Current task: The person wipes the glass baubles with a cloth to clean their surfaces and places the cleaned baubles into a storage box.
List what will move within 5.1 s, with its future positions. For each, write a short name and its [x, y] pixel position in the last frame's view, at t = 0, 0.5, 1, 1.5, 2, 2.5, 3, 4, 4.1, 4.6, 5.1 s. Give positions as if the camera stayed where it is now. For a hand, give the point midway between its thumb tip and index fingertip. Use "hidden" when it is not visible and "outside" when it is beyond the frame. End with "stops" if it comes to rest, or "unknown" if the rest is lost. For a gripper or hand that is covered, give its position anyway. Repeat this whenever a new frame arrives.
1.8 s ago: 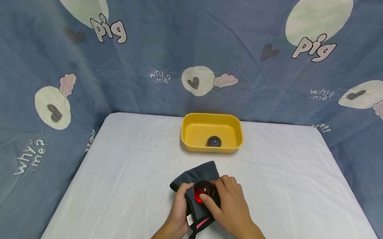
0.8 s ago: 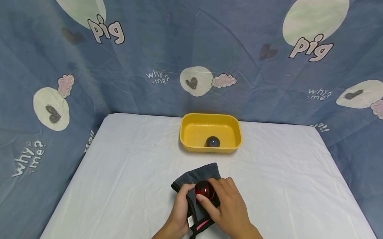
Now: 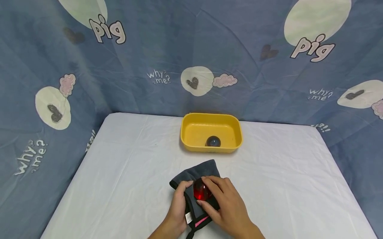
red glass ball: [203, 189] [205, 192] [203, 189] [203, 191] [205, 194] [203, 189] [203, 191] [203, 190] [204, 190] [204, 192] [204, 197]

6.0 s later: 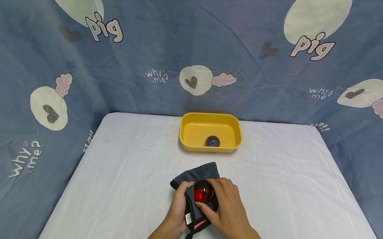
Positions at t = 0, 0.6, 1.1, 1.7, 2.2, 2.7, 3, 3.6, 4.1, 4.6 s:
red glass ball: [203, 191] [204, 195] [203, 192] [205, 193] [206, 197] [203, 194] [202, 193] [198, 190] [212, 136] [199, 140]
dark gray cleaning cloth: [195, 194] [196, 196] [195, 193] [196, 194] [198, 196] [195, 193] [194, 194] [191, 196] [191, 195] [186, 194]
left hand: [194, 181] [195, 183] [192, 180] [193, 180] [197, 183] [194, 180] [192, 181] [181, 183] [176, 185] [171, 187]
right hand: [196, 190] [197, 193] [196, 190] [196, 192] [200, 194] [194, 193] [193, 192] [195, 182] [206, 135] [191, 139]

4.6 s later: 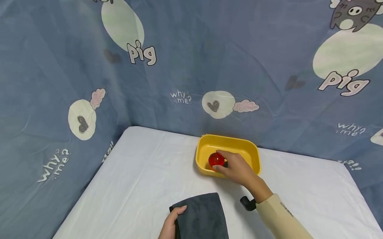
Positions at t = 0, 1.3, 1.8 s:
dark gray cleaning cloth: [200, 219] [193, 218] [170, 221]
left hand: [186, 209] [179, 206] [158, 206]
right hand: [209, 160] [202, 162] [216, 159]

